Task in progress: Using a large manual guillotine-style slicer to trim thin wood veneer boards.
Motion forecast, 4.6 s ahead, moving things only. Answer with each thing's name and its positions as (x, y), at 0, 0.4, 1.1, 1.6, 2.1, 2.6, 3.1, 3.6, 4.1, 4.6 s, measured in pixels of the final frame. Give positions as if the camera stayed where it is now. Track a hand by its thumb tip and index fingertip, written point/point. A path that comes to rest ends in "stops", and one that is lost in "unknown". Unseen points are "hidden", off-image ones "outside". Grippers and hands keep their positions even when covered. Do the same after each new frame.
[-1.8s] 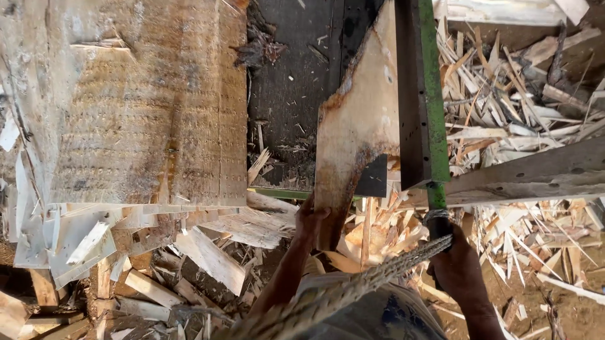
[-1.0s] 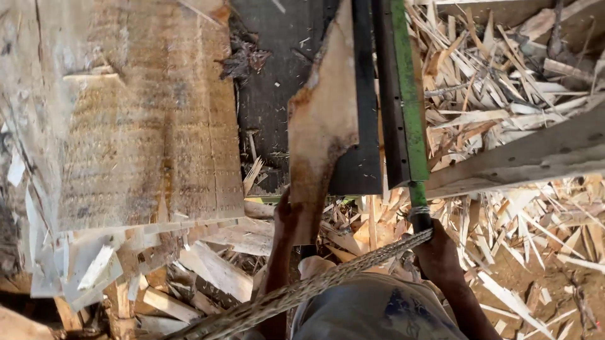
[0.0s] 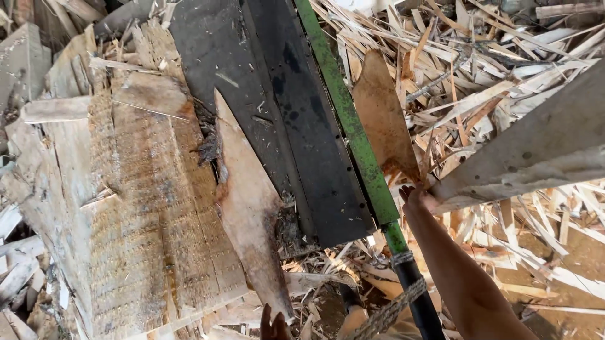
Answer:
green slicer blade arm with black handle: (361, 151) (361, 151) (361, 151) (361, 151) (361, 151) (361, 151) (361, 155) (360, 156) (358, 136) (352, 139)
pointed veneer piece with dark bark edges: (248, 198) (249, 198) (249, 198) (253, 204) (205, 191) stops
long pale veneer board: (383, 118) (378, 116) (381, 106) (368, 88) (247, 110) (206, 212) (232, 220) (242, 202) stops
left hand: (278, 310)/(259, 301) (286, 305)/(272, 296) (291, 308)/(280, 302) (291, 290)/(283, 278) (220, 221)/(237, 196) (207, 229)/(212, 218) (260, 217)/(262, 215) (270, 199)/(269, 199) (269, 198)/(268, 200) (265, 217)/(263, 209)
right hand: (416, 175)/(415, 177) (414, 170)/(416, 174) (402, 162)/(408, 163) (433, 105)/(428, 100) (440, 173)/(432, 184) (377, 219)/(388, 178) (414, 324)/(415, 273) (400, 308)/(408, 272) (396, 282)/(405, 264) (401, 308)/(412, 283)

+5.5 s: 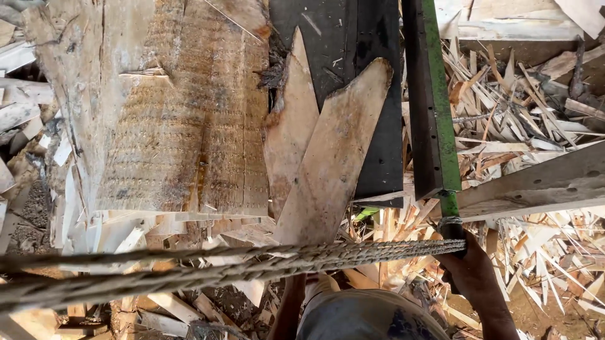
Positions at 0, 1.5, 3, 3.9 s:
green slicer blade arm with black handle: (439, 109) (441, 126) (444, 99) (438, 119)
long pale veneer board: (333, 161) (307, 140) (316, 144) (373, 144)
left hand: (303, 238)/(299, 234) (213, 132)/(214, 130) (315, 158)/(315, 156) (341, 203)/(331, 189)

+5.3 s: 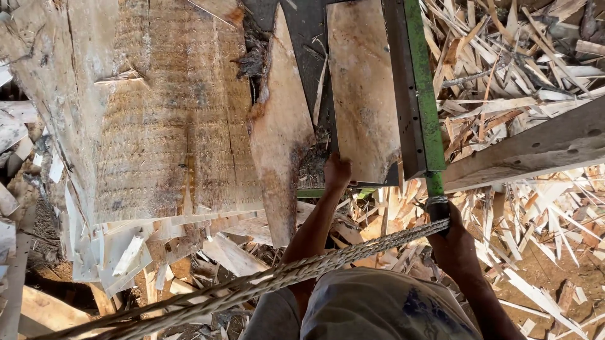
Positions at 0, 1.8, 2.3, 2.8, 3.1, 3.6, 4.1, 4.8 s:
green slicer blade arm with black handle: (425, 99) (424, 56) hidden hidden hidden (437, 60) stops
pointed veneer piece with dark bark edges: (281, 123) (281, 123) (281, 123) (281, 123) (281, 123) (265, 139) (272, 150) (362, 135)
long pale veneer board: (364, 93) (323, 146) (134, 182) outside hidden hidden hidden hidden
left hand: (349, 161)/(346, 159) (320, 212)/(317, 200) (233, 248)/(234, 234) (43, 265)/(55, 253) (215, 248)/(220, 235) (239, 235)/(243, 224) (279, 221)/(282, 204) (346, 224)/(337, 205)
right hand: (429, 229)/(447, 203) (431, 209)/(440, 204) unknown

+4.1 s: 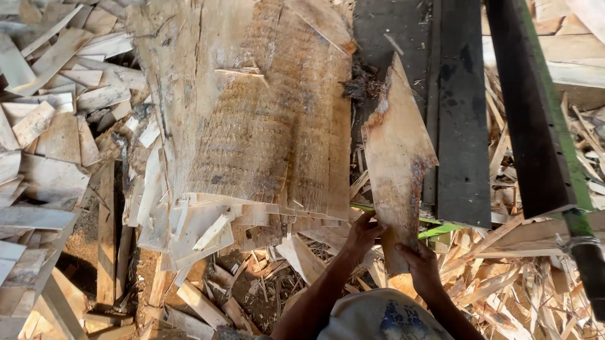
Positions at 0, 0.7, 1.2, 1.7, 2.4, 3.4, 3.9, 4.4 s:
green slicer blade arm with black handle: (548, 123) (548, 123) (554, 135) (556, 130) (554, 131) (594, 120) (530, 122) (540, 127)
pointed veneer piece with dark bark edges: (399, 156) (498, 167) (488, 165) (460, 147) (479, 153) (473, 178) (489, 141) (489, 161)
left hand: (385, 225)/(382, 212) (437, 247)/(425, 228) (422, 242)/(416, 225) (408, 232)/(404, 226) (415, 252)/(412, 241) (436, 222)/(424, 200) (435, 217)/(423, 192) (410, 239)/(408, 223)
right hand: (400, 246)/(398, 239) (463, 276)/(458, 267) outside/(581, 267) (575, 274)/(572, 257) (569, 267)/(572, 249) outside (530, 262)/(534, 248) (561, 273)/(545, 259)

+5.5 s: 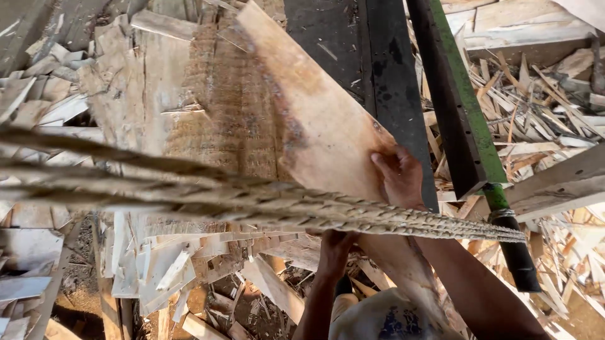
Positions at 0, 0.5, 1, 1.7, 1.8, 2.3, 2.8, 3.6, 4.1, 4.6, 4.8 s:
pointed veneer piece with dark bark edges: (336, 146) (374, 166) (373, 159) (391, 145) stops
left hand: (355, 232)/(354, 217) (381, 209)/(379, 206) (388, 213)/(381, 205) (390, 227)/(384, 216) (388, 229)/(378, 211) (385, 230)/(373, 207) (381, 229)/(370, 206) (375, 214)/(365, 197) (373, 223)/(364, 209) (378, 211)/(371, 202) (377, 210)/(371, 204)
right hand: (373, 159)/(381, 153) (432, 280)/(437, 278) (430, 270)/(434, 269) (408, 258)/(409, 273) (406, 259)/(406, 268) (420, 265)/(413, 266) (440, 262)/(437, 265) (508, 240)/(501, 219) (494, 242)/(503, 219) stops

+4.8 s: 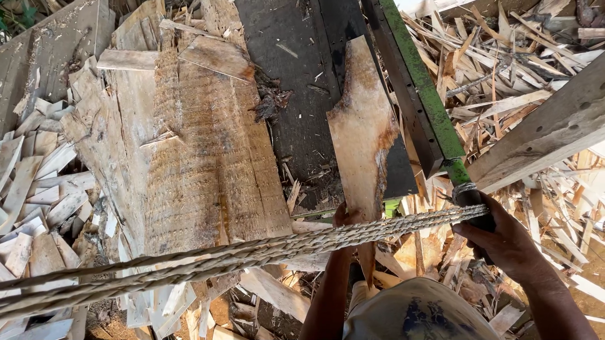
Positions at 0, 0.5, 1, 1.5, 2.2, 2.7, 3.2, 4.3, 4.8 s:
green slicer blade arm with black handle: (425, 97) (427, 98) (428, 99) (431, 107) (420, 95) (415, 96) (408, 93) (402, 94) (427, 64)
pointed veneer piece with dark bark edges: (362, 134) (362, 134) (349, 132) (343, 137) (342, 131) (341, 127) (353, 102) (346, 89) (346, 89)
left hand: (358, 201)/(353, 194) (357, 196)/(356, 191) (360, 197)/(356, 192) (366, 193)/(359, 188) (341, 152)/(337, 159) (337, 145)/(323, 152) (345, 120)/(338, 115) (409, 164)/(413, 148) (490, 222)/(506, 211)
right hand: (456, 225)/(467, 196) (456, 226)/(466, 198) (458, 227)/(467, 200) (458, 229)/(468, 202) (455, 232)/(464, 206) (457, 234)/(462, 202) (451, 232)/(466, 207) (440, 233)/(455, 214) (479, 212)/(500, 215)

